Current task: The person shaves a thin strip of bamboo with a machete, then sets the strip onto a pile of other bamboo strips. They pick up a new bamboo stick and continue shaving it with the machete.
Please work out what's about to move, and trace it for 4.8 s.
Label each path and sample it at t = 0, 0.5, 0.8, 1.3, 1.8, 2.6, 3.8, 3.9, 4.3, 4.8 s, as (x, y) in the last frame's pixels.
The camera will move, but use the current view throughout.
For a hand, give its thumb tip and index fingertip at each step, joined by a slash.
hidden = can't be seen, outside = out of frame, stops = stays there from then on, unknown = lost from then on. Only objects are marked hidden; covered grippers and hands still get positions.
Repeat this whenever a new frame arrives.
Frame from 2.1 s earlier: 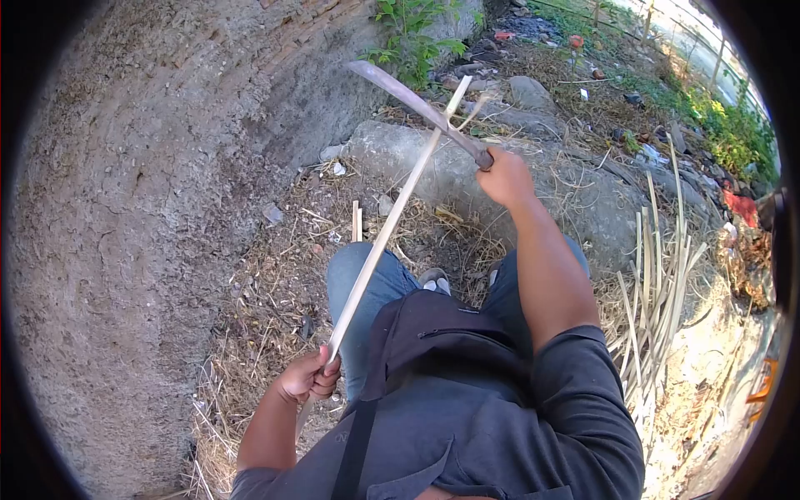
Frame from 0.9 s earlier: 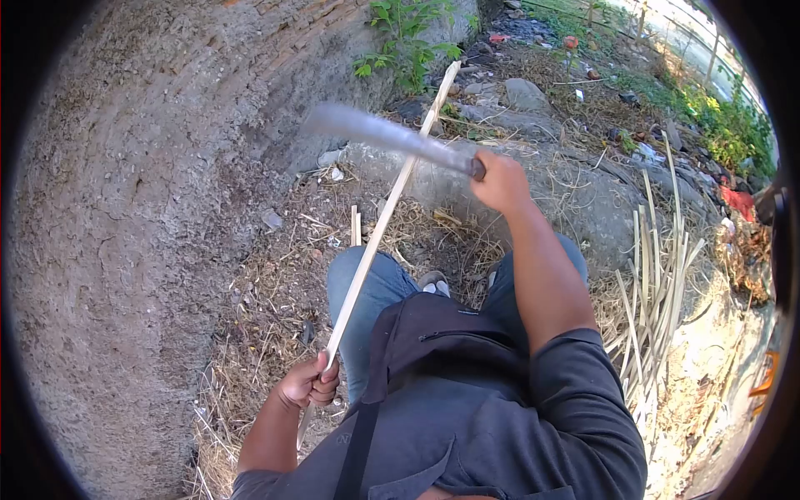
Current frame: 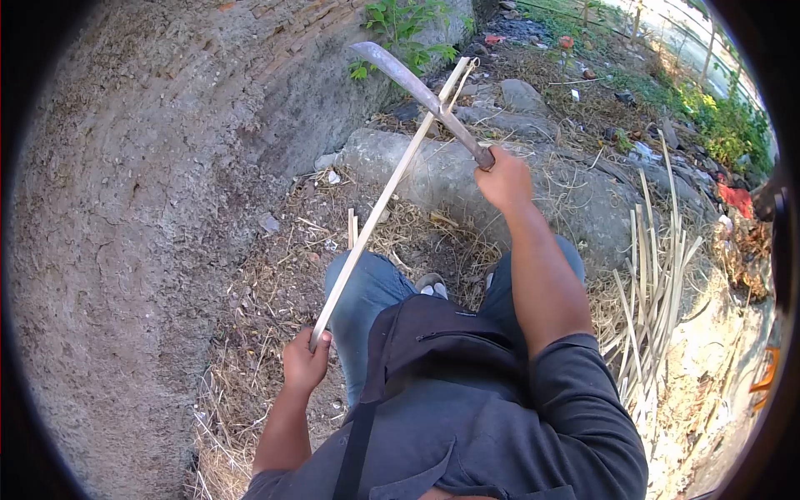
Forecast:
machete: (432, 102) (388, 207) (415, 133) (416, 130) (422, 145) (424, 123) (405, 133) (440, 112) (380, 210) (407, 134)
thin bamboo strip: (378, 212) (376, 203) (359, 218) (371, 224) (376, 226) (379, 232) (364, 226) (375, 236) (369, 228) (371, 222)
left hand: (327, 332)/(319, 345) (322, 321)/(321, 336) (296, 342)/(302, 361) (303, 338)/(308, 359) (296, 341)/(304, 361) (300, 343)/(306, 363) (296, 351)/(302, 369) (298, 354)/(302, 371) (302, 348)/(308, 366) (294, 352)/(300, 368)
right hand: (483, 167)/(487, 161) (446, 203)/(449, 192) (478, 175)/(482, 168) (470, 178)/(477, 171) (480, 175)/(490, 168) (477, 173)/(485, 168) (463, 177)/(468, 168) (481, 169)/(488, 166) (449, 205)/(451, 194) (472, 181)/(478, 175)

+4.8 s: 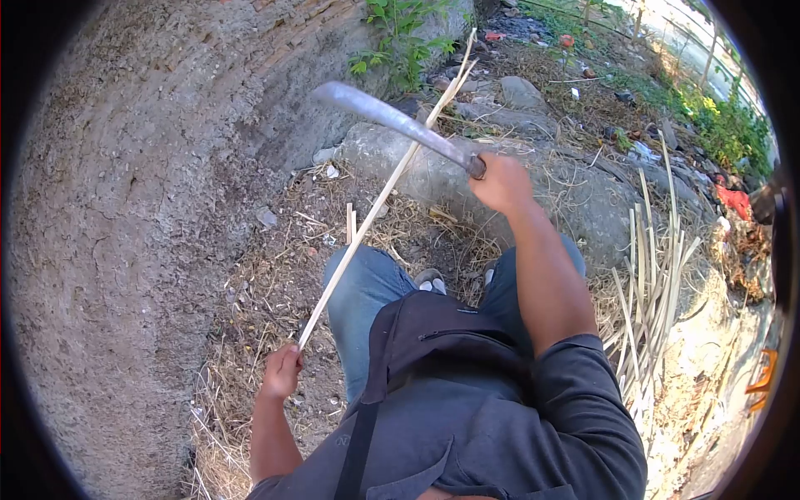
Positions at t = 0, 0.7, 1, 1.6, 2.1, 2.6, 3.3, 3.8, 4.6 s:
machete: (410, 127) (451, 100) (462, 93) (390, 150) (436, 108) (433, 125) (402, 133) (438, 104) (487, 104)
thin bamboo strip: (371, 216) (368, 230) (370, 227) (331, 205) (350, 241) (351, 234) (328, 223) (350, 247) (286, 244)
left hand: (293, 347)/(299, 364) (286, 350)/(293, 365) (287, 348)/(294, 366) (280, 325)/(293, 343) (279, 336)/(287, 352) (286, 341)/(295, 358) (281, 337)/(290, 356) (275, 349)/(284, 363) (268, 346)/(280, 359)
right hand: (474, 176)/(480, 171) (493, 163)/(499, 158) (473, 171)/(476, 171) (461, 182)/(467, 171) (488, 163)/(496, 155) (481, 174)/(490, 159) (466, 181)/(478, 173) (483, 166)/(494, 159) (485, 160)/(494, 162)

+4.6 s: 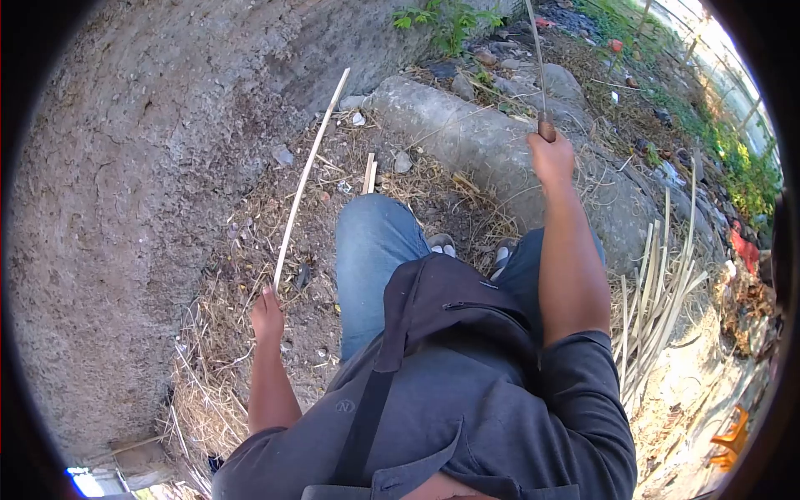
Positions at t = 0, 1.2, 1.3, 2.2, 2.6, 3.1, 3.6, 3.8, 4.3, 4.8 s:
machete: (542, 81) (644, 206) (643, 248) (644, 323) (642, 325) (629, 333) (628, 338) (616, 342) (581, 345) (582, 349)
thin bamboo strip: (302, 182) (337, 314) stops
left hand: (266, 287)/(276, 303) (334, 296)/(341, 302) (337, 289)/(343, 294) (386, 238)/(388, 237) (358, 255)/(360, 251) (329, 266)/(331, 258) (316, 277)/(317, 260) (313, 275)/(314, 259) (318, 266)/(322, 260) (304, 276)/(313, 273)
right hand: (530, 136)/(536, 140) (620, 254)/(624, 260) (618, 297)/(622, 301) (616, 368)/(627, 367) (615, 369)/(622, 367) (602, 372)/(609, 371) (598, 379)/(605, 378) (588, 385)/(596, 385) (573, 394)/(579, 391) (570, 393)/(574, 396)

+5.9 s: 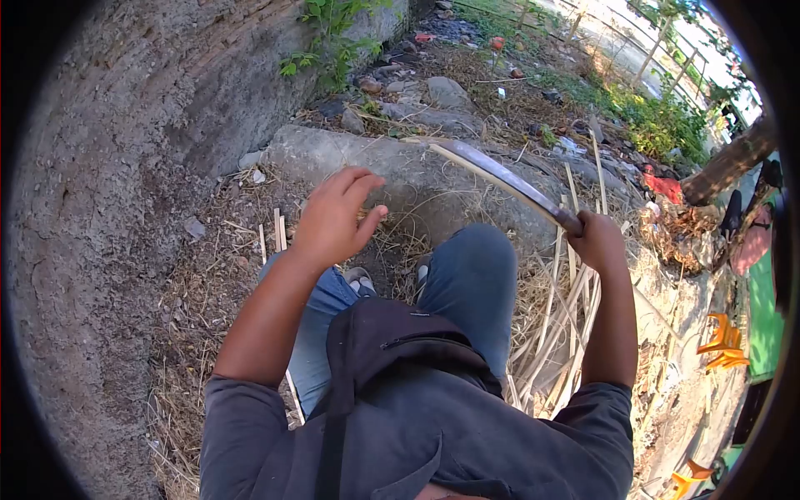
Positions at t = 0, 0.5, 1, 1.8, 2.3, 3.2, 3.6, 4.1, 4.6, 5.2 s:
machete: (522, 189) (450, 178) (476, 172) (324, 151) (343, 146) (333, 176) (319, 195) (343, 151) (359, 136) (364, 110)
thin bamboo strip: (550, 215) (492, 196) (472, 213) (291, 176) (311, 173) (340, 175) (339, 178) (331, 176) (323, 187) (319, 179)
left hand: (380, 208)/(380, 180) (392, 196)/(390, 181) (356, 215)/(353, 201) (248, 310)/(252, 322) (241, 328)/(243, 336) (257, 316)/(255, 324) (262, 319)/(260, 326) (253, 318)/(251, 329) (246, 330)/(243, 342) (240, 325)/(239, 337)
right hand: (572, 235)/(581, 228) (525, 209)/(532, 196) (539, 205)/(552, 195) (403, 187)/(408, 171) (412, 181)/(413, 169) (404, 187)/(405, 177) (392, 204)/(390, 192) (405, 188)/(409, 176) (415, 179)/(420, 171) (422, 165)/(427, 154)

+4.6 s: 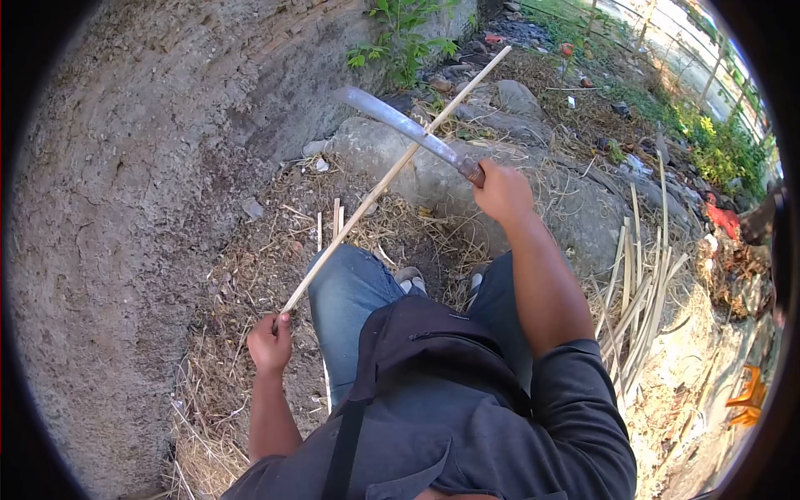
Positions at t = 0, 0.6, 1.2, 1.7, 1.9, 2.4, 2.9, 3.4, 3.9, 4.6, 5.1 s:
machete: (422, 136) (429, 109) (395, 165) (370, 229) (376, 198) (380, 200) (425, 147) (396, 133) (435, 105) (384, 175) (376, 196)
thin bamboo strip: (382, 185) (378, 176) (379, 180) (393, 179) (379, 179) (389, 185) (373, 202) (389, 213) (417, 205) (384, 200) (379, 188)
left hand: (287, 317)/(282, 327) (281, 311)/(279, 322) (268, 314)/(273, 329) (284, 305)/(291, 323) (265, 311)/(273, 328) (279, 312)/(286, 329) (259, 324)/(264, 340) (280, 344)/(284, 357) (295, 332)/(288, 330) (303, 305)/(302, 321) (305, 304)/(308, 319)
right hand: (478, 186)/(483, 178) (486, 173)/(492, 162) (469, 188)/(471, 178) (437, 221)/(435, 213) (454, 202)/(454, 192) (450, 212)/(448, 200) (480, 188)/(482, 180) (444, 200)/(446, 191) (433, 197)/(429, 183) (449, 206)/(457, 192) (443, 212)/(450, 199)

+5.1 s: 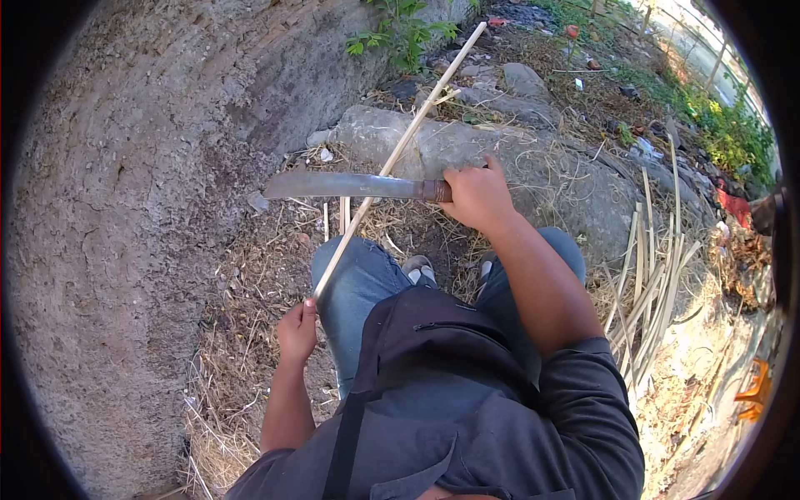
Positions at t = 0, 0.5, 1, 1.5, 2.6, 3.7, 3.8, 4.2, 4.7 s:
machete: (378, 186) (392, 147) (368, 218) (370, 187) (430, 99) (364, 227) (361, 240) (432, 105) (434, 102)
thin bamboo strip: (381, 177) (383, 176) (382, 171) (371, 162) (361, 181) (373, 170) (363, 163) (347, 185) (349, 183)
left hand: (309, 299)/(313, 314) (294, 313)/(300, 324) (300, 306)/(307, 322) (298, 308)/(305, 325) (276, 326)/(280, 337) (289, 310)/(297, 330) (282, 312)/(290, 332) (269, 330)/(275, 348) (271, 332)/(280, 349)
right hand: (448, 200)/(455, 187) (467, 177)/(476, 166) (448, 207)/(449, 196) (450, 202)/(457, 190) (490, 162)/(499, 157) (443, 215)/(440, 205) (439, 216)/(436, 206) (489, 164)/(497, 157) (483, 162)/(499, 156)

